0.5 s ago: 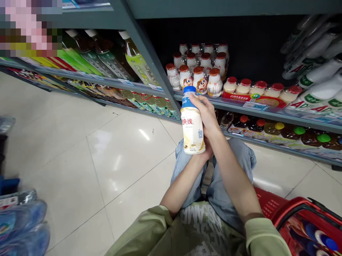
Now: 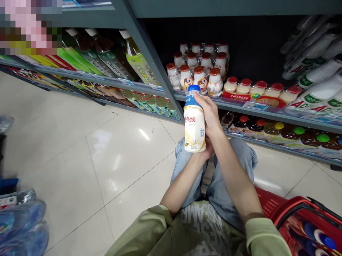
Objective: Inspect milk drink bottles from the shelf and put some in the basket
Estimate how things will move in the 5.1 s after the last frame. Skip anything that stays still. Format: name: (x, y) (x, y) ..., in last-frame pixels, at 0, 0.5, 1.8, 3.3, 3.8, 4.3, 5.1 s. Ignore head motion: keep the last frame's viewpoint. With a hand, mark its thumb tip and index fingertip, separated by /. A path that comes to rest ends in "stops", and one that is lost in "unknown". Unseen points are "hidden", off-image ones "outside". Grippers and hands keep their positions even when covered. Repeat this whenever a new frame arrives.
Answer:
blue-capped milk drink bottle: (194, 120) (203, 121) (220, 126) (218, 127) (209, 127) (220, 117) (235, 124)
right hand: (194, 92)/(195, 97) (200, 92)/(199, 100) (225, 102)/(225, 99) (219, 100)/(223, 91) (215, 100)/(219, 94) (241, 91)/(244, 93) (261, 92)/(263, 86)

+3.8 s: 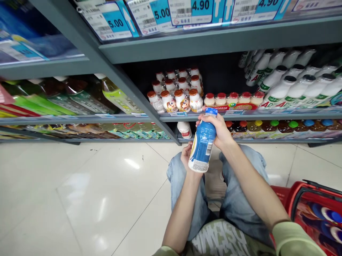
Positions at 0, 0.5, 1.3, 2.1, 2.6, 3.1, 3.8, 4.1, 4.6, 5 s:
blue-capped milk drink bottle: (203, 142) (210, 131) (225, 133) (221, 130) (222, 134) (228, 133) (219, 136) (217, 138) (211, 136) (217, 139)
left hand: (191, 145)/(193, 145) (202, 145)/(192, 136) (222, 154)/(216, 150) (209, 143)/(209, 141) (207, 145)/(213, 147) (216, 147)/(222, 148) (225, 161)/(218, 154) (210, 162)/(224, 159) (190, 151)/(215, 168) (212, 166)/(228, 154)
right hand: (202, 117)/(204, 110) (221, 105)/(224, 105) (238, 104)/(237, 97) (236, 99)/(239, 96) (231, 102)/(234, 99) (239, 103)/(243, 102) (226, 103)/(225, 102) (226, 105)/(222, 97) (218, 106)/(222, 100) (218, 107)/(215, 104)

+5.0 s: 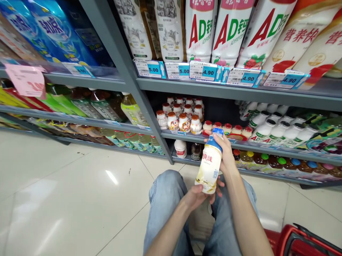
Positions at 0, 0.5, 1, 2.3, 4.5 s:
blue-capped milk drink bottle: (210, 162) (215, 160) (225, 170) outside outside
left hand: (202, 188)/(219, 179) (202, 174)/(200, 159) (206, 171)/(208, 160) (208, 170)/(214, 169) (214, 171)/(217, 171)
right hand: (213, 134)/(212, 131) (228, 141)/(224, 137) (232, 174)/(238, 152) outside unknown

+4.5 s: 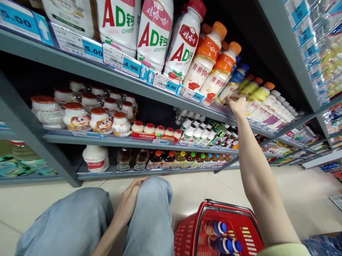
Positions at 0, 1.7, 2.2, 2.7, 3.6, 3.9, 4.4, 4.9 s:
blue-capped milk drink bottle: (215, 228) (215, 228) (215, 228) (199, 231) (140, 190) (58, 205) (89, 196) (85, 191)
left hand: (140, 183)/(145, 181) (133, 187)/(134, 186) (126, 193)/(133, 187) (126, 190)/(134, 184) (102, 194)/(118, 189) (29, 223)/(65, 201) (82, 211)/(102, 200) (82, 208)/(96, 196)

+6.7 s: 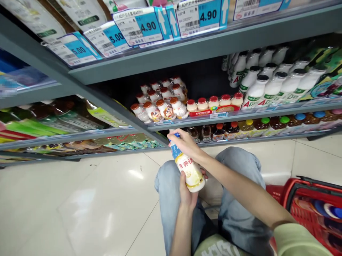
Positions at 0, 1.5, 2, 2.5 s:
blue-capped milk drink bottle: (186, 164) (187, 168) (183, 179) (190, 162)
left hand: (183, 169)/(194, 165) (180, 172)/(199, 169) (183, 185)/(201, 181) (176, 181)/(198, 170)

